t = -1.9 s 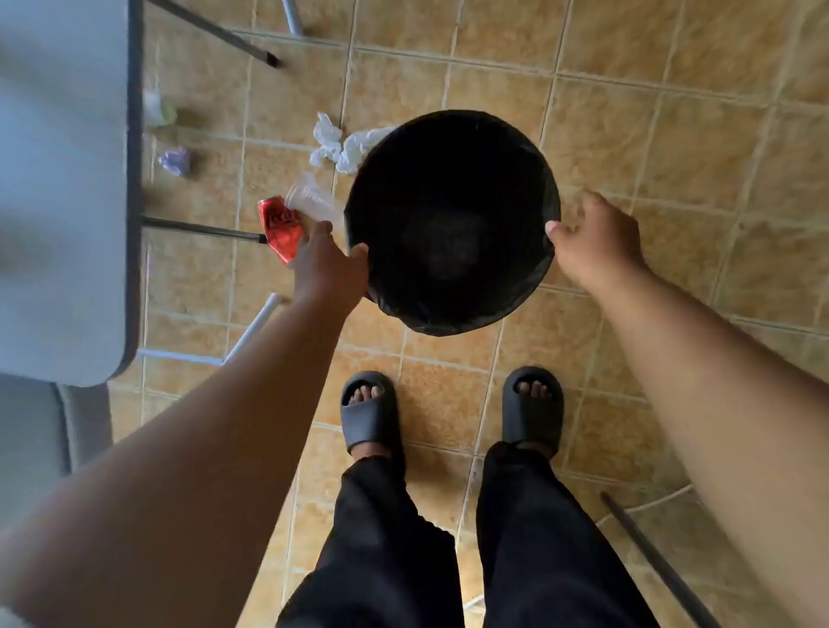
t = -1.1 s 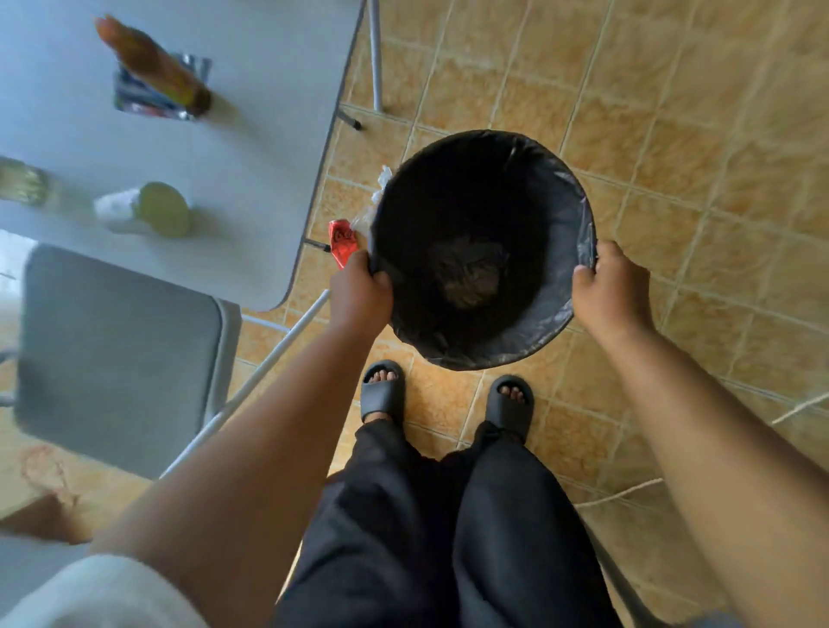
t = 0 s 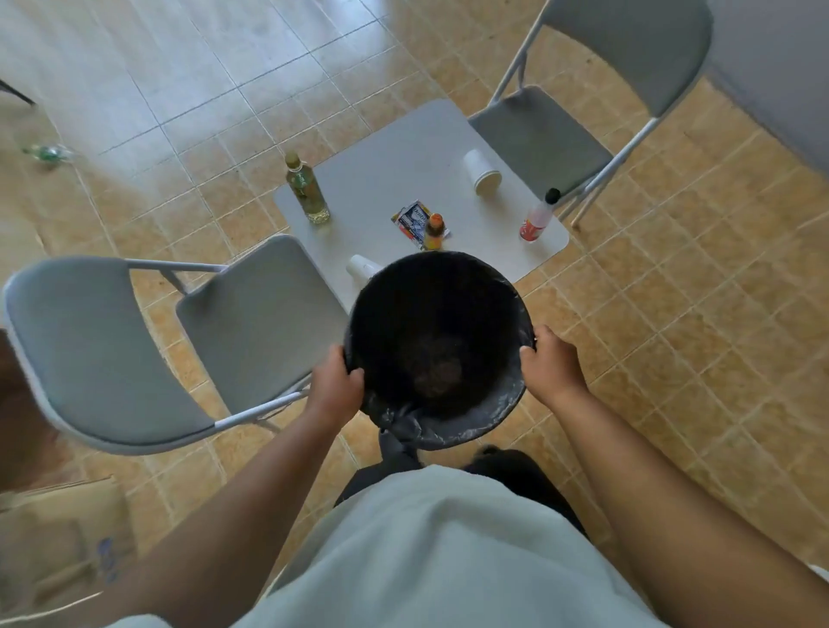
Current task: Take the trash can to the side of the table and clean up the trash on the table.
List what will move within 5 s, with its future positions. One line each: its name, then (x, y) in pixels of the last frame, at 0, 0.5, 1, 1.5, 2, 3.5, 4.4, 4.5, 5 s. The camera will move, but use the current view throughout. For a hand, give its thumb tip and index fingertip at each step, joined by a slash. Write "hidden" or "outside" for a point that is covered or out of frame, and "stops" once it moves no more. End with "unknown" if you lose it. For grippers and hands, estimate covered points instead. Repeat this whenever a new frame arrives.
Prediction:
trash can with black liner: (439, 350) (432, 324) (432, 314) (433, 311) (432, 310) (436, 303) (433, 306) (433, 307) (422, 309)
small brown bottle with yellow label: (434, 233) (434, 233) (434, 233) (433, 234) (418, 283) (416, 341) stops
white paper cup: (364, 268) (364, 268) (364, 268) (364, 268) (364, 268) hidden (433, 326) (434, 334) (439, 328)
left hand: (357, 369)/(357, 360) (379, 378)/(363, 363) (396, 359)/(350, 340) (404, 340)/(357, 333) (397, 335)/(354, 321) (394, 336)/(354, 324) (391, 340)/(354, 321) (376, 351)/(352, 318) (350, 355)/(336, 310)
right hand: (531, 348)/(524, 342) (494, 280)/(488, 278) (450, 213)/(450, 209) (440, 217)/(438, 214) (431, 256)/(419, 249) (380, 267)/(372, 279) (422, 316)/(424, 277) (421, 312)/(421, 271) (323, 195)/(318, 175)

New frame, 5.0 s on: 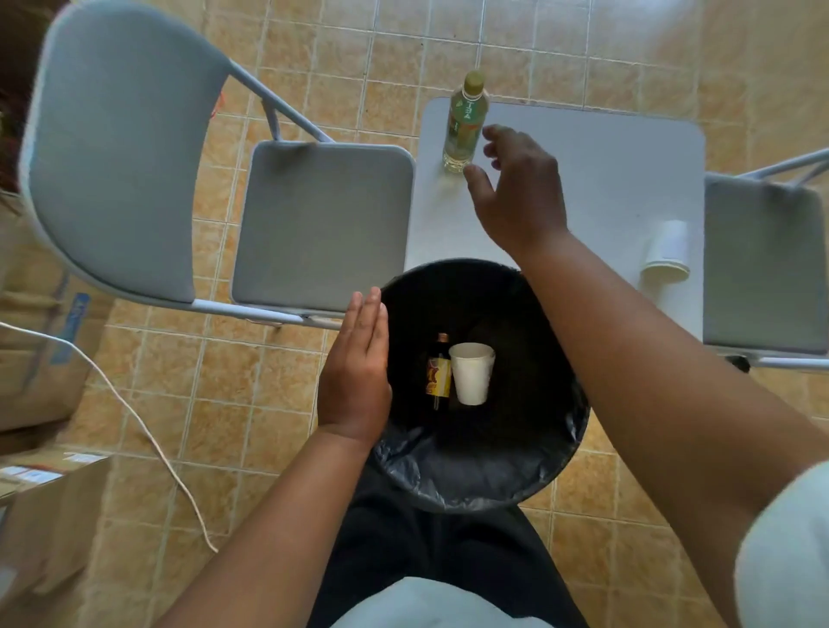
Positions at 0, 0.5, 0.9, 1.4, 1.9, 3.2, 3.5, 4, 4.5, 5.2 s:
trash can with black liner: (471, 385) (479, 392) (483, 393) (485, 388) (494, 381) (494, 327) (498, 325) (539, 337) (585, 347) (603, 348)
green tea bottle with yellow cap: (464, 126) (457, 133) (468, 147) (471, 374) (459, 364) (546, 336) stops
bunch of colorful gum wrappers: (548, 254) (548, 254) (548, 254) (548, 254) (548, 254) (559, 241) (635, 203) (530, 347) stops
clear bottle with red label and black cap: (738, 364) (738, 364) (738, 364) (738, 364) (738, 364) (738, 364) (738, 364) (738, 364) (714, 373) outside
left hand: (355, 367)/(378, 307) (368, 365)/(386, 318) (370, 372)/(387, 319) (380, 374)/(388, 318) (384, 364)/(402, 306) (400, 302)/(411, 250) (407, 304)/(415, 251) (450, 329)/(452, 273) (506, 330)/(510, 274) (522, 328)/(526, 272)
right hand: (470, 164)/(486, 131) (483, 112)/(474, 83) (502, 124)/(507, 99) (491, 327)/(500, 309) (460, 323)/(463, 299) (571, 269)/(584, 270) (684, 243)/(685, 238) (608, 362)/(620, 336) (734, 373)/(756, 346) outside

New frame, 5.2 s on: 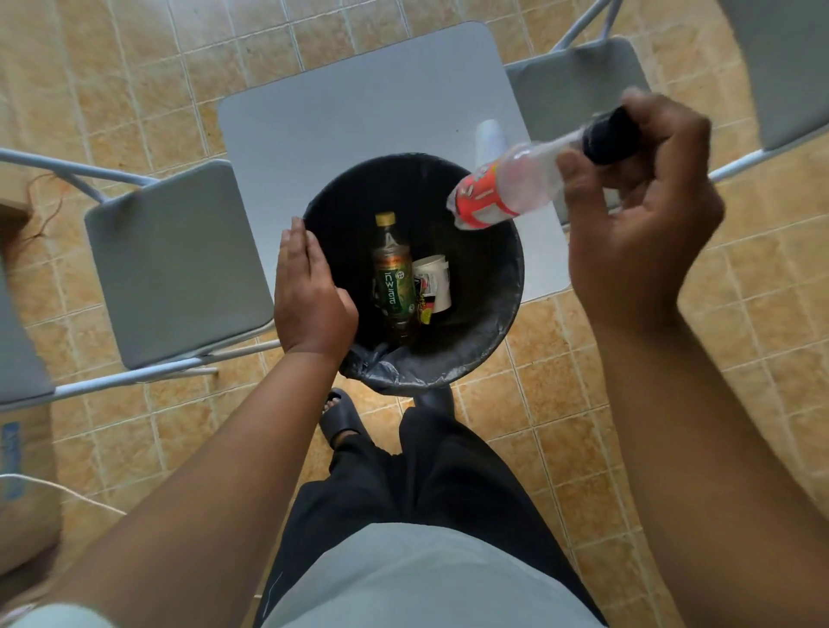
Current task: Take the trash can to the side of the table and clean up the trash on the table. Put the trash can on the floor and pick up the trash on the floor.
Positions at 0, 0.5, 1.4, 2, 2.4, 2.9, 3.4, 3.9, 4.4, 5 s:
trash can with black liner: (411, 272) (419, 272) (412, 291) (418, 280) (418, 268) (474, 376) (466, 488) (496, 434) (542, 402) (540, 403)
green tea bottle with yellow cap: (394, 280) (394, 280) (394, 280) (394, 280) (393, 271) (448, 356) (454, 460) (484, 419) (525, 395) (525, 393)
bunch of colorful gum wrappers: (424, 298) hidden hidden hidden (370, 280) (423, 353) (439, 447) (469, 412) (506, 392) (505, 389)
stack of white paper cups: (490, 140) (490, 140) (496, 131) (413, 255) (406, 322) (441, 435) (442, 508) (465, 451) (505, 422) (503, 420)
clear bottle with red label and black cap: (534, 175) (426, 294) (433, 263) (426, 268) (422, 271) (480, 381) (472, 478) (493, 436) (534, 410) (534, 407)
left hand: (325, 286)/(303, 234) (344, 279)/(311, 234) (341, 273)/(307, 234) (327, 287)/(310, 233) (308, 289)/(299, 225) (358, 378)/(387, 323) (411, 455)/(443, 427) (454, 403)/(483, 386) (510, 367)/(537, 359) (520, 376)/(532, 354)
right hand: (579, 139)/(626, 117) (414, 245)/(423, 224) (491, 155)/(514, 139) (402, 294)/(439, 245) (508, 266)/(533, 226) (554, 468)/(595, 432) (508, 547)/(536, 529) (513, 490)/(538, 481) (559, 457)/(583, 450) (554, 440)/(584, 446)

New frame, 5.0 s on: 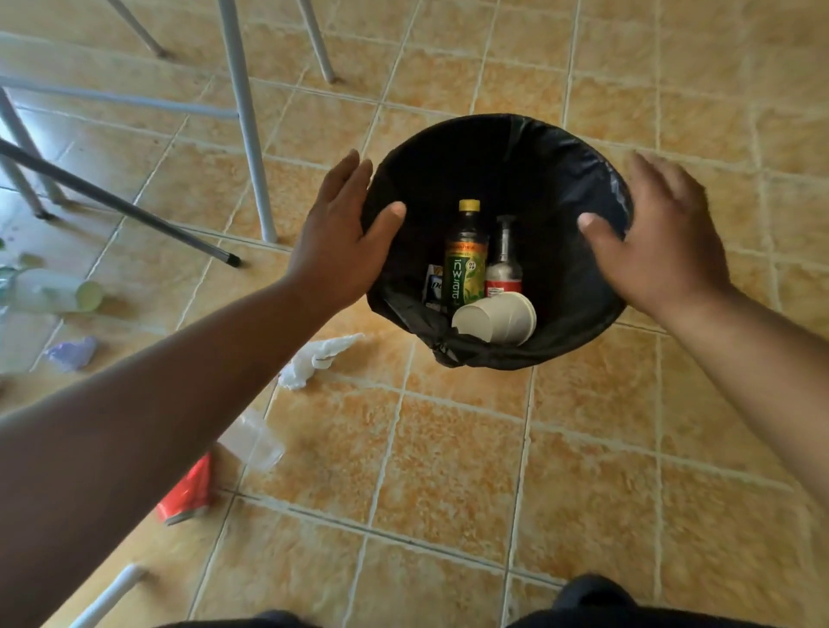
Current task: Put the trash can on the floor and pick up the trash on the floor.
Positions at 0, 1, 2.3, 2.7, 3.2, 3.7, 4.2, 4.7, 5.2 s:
crumpled white tissue: (291, 375) (276, 358) (230, 298) (288, 94) (441, 300) stops
long crumpled white tissue: (325, 352) (320, 365) (278, 323) (438, 131) (523, 255) stops
crushed red soda can: (187, 491) (187, 491) (187, 491) (187, 491) (187, 491) (187, 491) (181, 454) (193, 272) (430, 229)
clear plastic cup: (253, 440) (253, 440) (253, 440) (253, 440) (253, 440) (253, 440) (230, 410) (234, 163) (549, 204)
left hand: (397, 202)/(367, 156) (263, 369)/(272, 364) (217, 305)/(233, 295) (284, 94)/(297, 82) (364, 199)/(350, 164) (176, 415)/(132, 426) (171, 440)/(150, 440) (173, 235)/(154, 212) (429, 171)/(387, 137)
right hand: (587, 213)/(631, 156) (330, 382)/(327, 364) (281, 334)/(282, 329) (459, 116)/(440, 103) (521, 194)/(522, 168) (203, 437)/(222, 405) (231, 435)/(259, 403) (234, 217)/(291, 144) (536, 230)/(571, 206)

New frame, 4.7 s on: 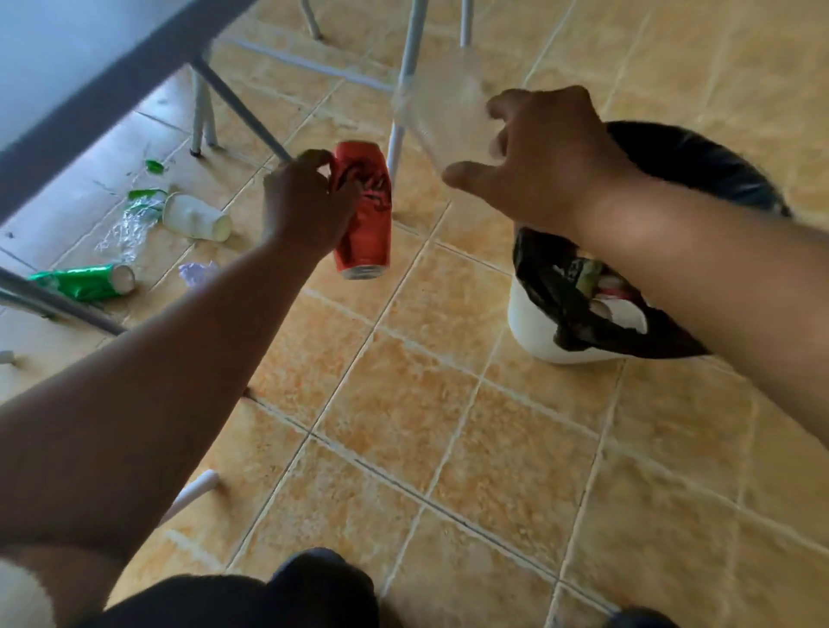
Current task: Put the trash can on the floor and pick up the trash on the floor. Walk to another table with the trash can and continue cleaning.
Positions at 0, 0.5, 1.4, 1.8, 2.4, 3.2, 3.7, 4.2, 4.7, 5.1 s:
trash can with black liner: (635, 265) (635, 265) (709, 218) hidden hidden hidden hidden hidden outside outside
green tea bottle with yellow cap: (584, 274) (584, 274) (627, 246) hidden hidden hidden hidden outside outside outside
stack of white paper cups: (620, 315) (620, 315) (685, 324) hidden hidden hidden hidden outside outside outside
long crumpled white tissue: (654, 262) (654, 262) (760, 214) hidden hidden hidden hidden outside outside outside
crushed red soda can: (361, 210) (599, 207) (628, 244) hidden hidden hidden hidden hidden outside outside
clear plastic cup: (447, 114) (714, 209) (755, 252) hidden hidden hidden hidden outside outside outside
left hand: (351, 175)/(335, 155) (612, 154)/(574, 119) (536, 193)/(541, 107) unknown
right hand: (440, 158)/(490, 109) (702, 229)/(735, 215) outside unknown

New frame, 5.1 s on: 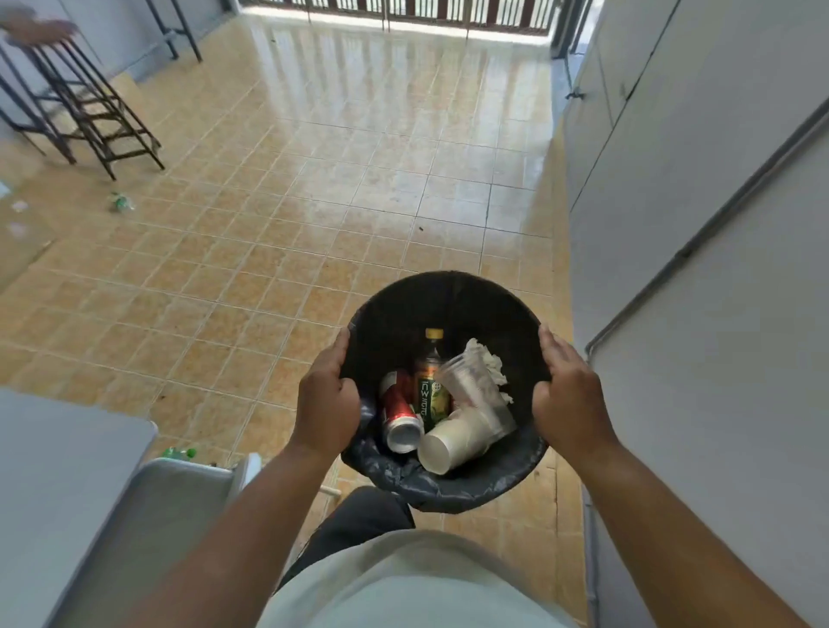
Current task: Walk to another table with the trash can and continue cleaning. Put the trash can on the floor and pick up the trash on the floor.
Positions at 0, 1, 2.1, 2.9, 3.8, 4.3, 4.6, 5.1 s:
trash can with black liner: (446, 391) (282, 205) (83, 250) (142, 342) (118, 362) (121, 375) stops
green tea bottle with yellow cap: (433, 383) (266, 202) (60, 258) (139, 356) (114, 377) stops
stack of white paper cups: (453, 442) (301, 219) (102, 244) (162, 339) (139, 354) hidden hidden hidden
long crumpled white tissue: (487, 366) (285, 169) (51, 219) (123, 335) (110, 350) hidden hidden hidden
crushed red soda can: (400, 412) (258, 219) (69, 268) (151, 359) (130, 370) stops
clear plastic cup: (477, 396) (304, 207) (103, 244) (152, 339) (128, 357) stops
crushed clear bottle with green label: (179, 454) (179, 454) (179, 454) (179, 454) (179, 454) (179, 454) (165, 465) (167, 464)
left hand: (341, 380)/(348, 323) (207, 208)/(182, 181) (14, 274)/outside (134, 371)/(104, 377) (97, 384)/(77, 392) (116, 484)/(124, 496) (142, 498)/(170, 506) (146, 492)/(155, 495)
right hand: (549, 380)/(541, 327) (319, 144)/(291, 123) (78, 186)/(32, 179) (131, 306)/(107, 313) (111, 333)/(89, 328) (111, 423)/(101, 429) (156, 455)/(149, 448) (169, 441)/(166, 444)

